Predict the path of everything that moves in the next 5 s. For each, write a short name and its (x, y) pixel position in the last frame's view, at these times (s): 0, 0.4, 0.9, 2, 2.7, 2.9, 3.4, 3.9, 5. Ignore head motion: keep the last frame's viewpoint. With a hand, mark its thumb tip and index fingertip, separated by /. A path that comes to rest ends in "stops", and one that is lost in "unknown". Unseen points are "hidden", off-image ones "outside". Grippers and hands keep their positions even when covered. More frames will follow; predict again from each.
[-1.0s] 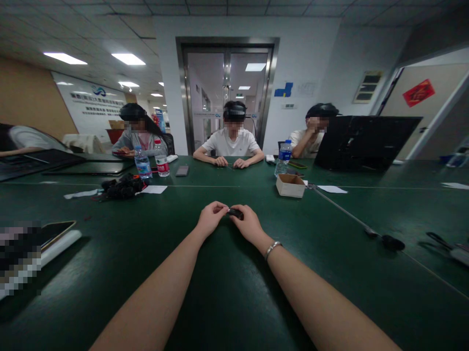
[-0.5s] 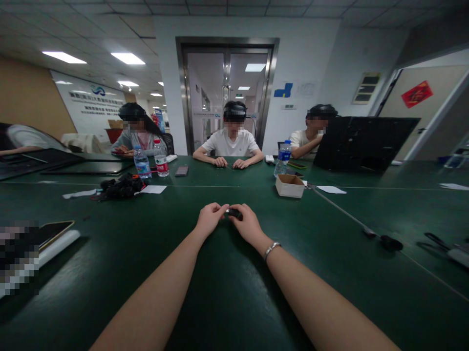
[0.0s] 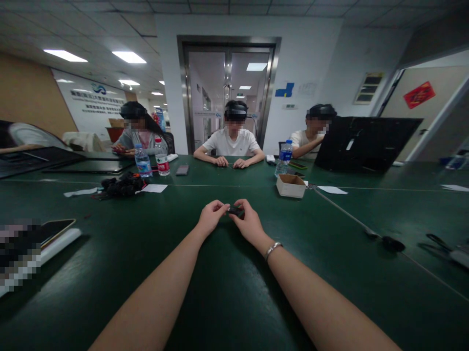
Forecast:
left hand: (229, 205)/(225, 211) (230, 209)/(229, 205) (230, 206)/(228, 208) (229, 203)/(223, 214) (222, 201)/(220, 218) (220, 201)/(220, 217) (225, 202)/(222, 213) (228, 205)/(229, 206) (223, 201)/(221, 217)
right hand: (231, 215)/(233, 207) (232, 210)/(232, 209) (232, 210)/(231, 208) (230, 213)/(232, 207) (229, 218)/(230, 210) (229, 216)/(229, 209) (230, 212)/(232, 207) (234, 206)/(234, 207) (228, 217)/(229, 209)

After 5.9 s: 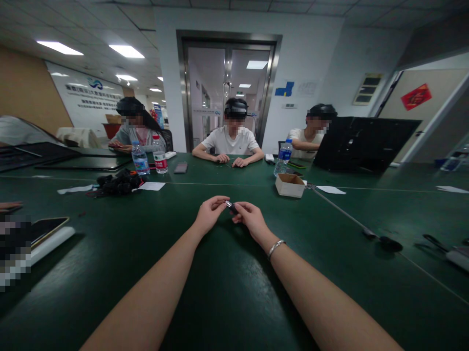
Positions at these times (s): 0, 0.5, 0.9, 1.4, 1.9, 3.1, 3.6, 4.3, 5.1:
left hand: (228, 204)/(230, 199) (229, 204)/(226, 207) (228, 202)/(224, 209) (229, 204)/(228, 204) (228, 203)/(226, 205) (229, 207)/(228, 205) (230, 210)/(229, 206) (228, 203)/(225, 215) (227, 203)/(226, 217)

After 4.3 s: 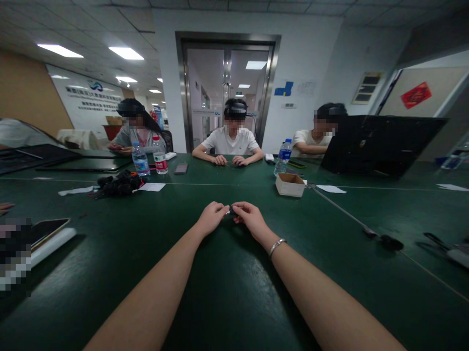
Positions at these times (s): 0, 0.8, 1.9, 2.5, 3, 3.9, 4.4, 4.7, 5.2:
black key fob with metal keychain clasp: (232, 211) (232, 211) (231, 211) (231, 211) (233, 212) (148, 221) (94, 227) hidden hidden
left hand: (228, 203)/(226, 215) (228, 202)/(226, 216) (229, 204)/(227, 217) (228, 204)/(228, 218) (230, 205)/(229, 213) (155, 209)/(153, 214) (106, 224)/(100, 228) (107, 224)/(101, 232) (95, 225)/(101, 227)
right hand: (232, 207)/(232, 206) (232, 206)/(232, 206) (233, 206)/(233, 206) (233, 206)/(233, 206) (234, 205)/(234, 205) (218, 219)/(216, 217) (241, 213)/(238, 212) (339, 214)/(344, 206) (353, 227)/(346, 223)

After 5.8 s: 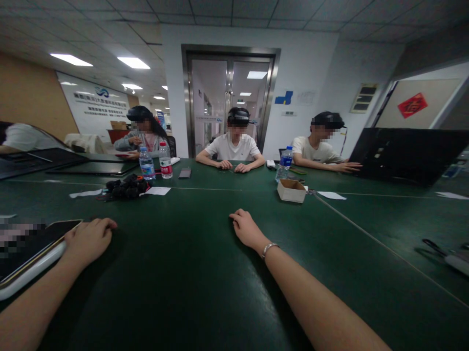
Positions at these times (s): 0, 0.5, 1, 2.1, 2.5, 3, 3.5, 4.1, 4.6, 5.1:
left hand: (107, 227)/(113, 230) (210, 223)/(217, 217) (234, 223)/(235, 220) (233, 215)/(230, 214) (234, 217)/(231, 212) stops
right hand: (235, 222)/(228, 217) (234, 223)/(228, 210) (239, 224)/(231, 212) (238, 221)/(232, 212) (238, 213)/(237, 209) (237, 213)/(238, 209) (238, 210)/(238, 213) (243, 203)/(240, 217) (239, 209)/(241, 216) (240, 205)/(240, 218)

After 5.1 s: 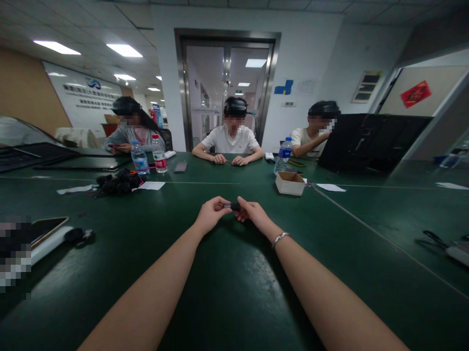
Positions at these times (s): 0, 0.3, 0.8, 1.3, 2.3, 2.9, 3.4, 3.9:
left hand: (232, 211)/(229, 206) (232, 211)/(229, 206) (232, 211)/(228, 206) (233, 212)/(230, 207) (227, 203)/(226, 213) (226, 202)/(225, 210) (226, 202)/(226, 210) (228, 203)/(226, 215)
right hand: (236, 199)/(236, 212) (237, 198)/(237, 213) (233, 205)/(236, 210) (236, 199)/(239, 214) (232, 209)/(233, 204) (232, 209)/(233, 204) (233, 209)/(234, 204) (228, 216)/(231, 212)

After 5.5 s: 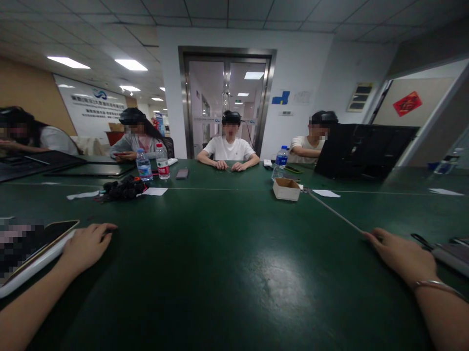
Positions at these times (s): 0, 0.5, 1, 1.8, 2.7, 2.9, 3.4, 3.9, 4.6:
black key fob with metal keychain clasp: hidden hidden hidden (214, 217) (234, 214) (233, 214) (233, 212) (232, 212) (232, 208)
black key fob with metal keychain clasp: (369, 236) (373, 240) (380, 243) (388, 248) stops
left hand: (108, 231)/(114, 229) (111, 232)/(116, 229) (114, 233)/(120, 231) (215, 203)/(218, 214) (229, 212)/(227, 212) (229, 211)/(228, 213) (226, 208)/(227, 210) (227, 208)/(226, 212) (225, 206)/(226, 202)
right hand: (364, 231)/(368, 239) (380, 233)/(373, 232) (390, 243)/(390, 240) (263, 226)/(257, 223) (229, 219)/(230, 213) (228, 220)/(229, 215) (230, 218)/(228, 212) (231, 217)/(229, 211) (234, 211)/(233, 206)

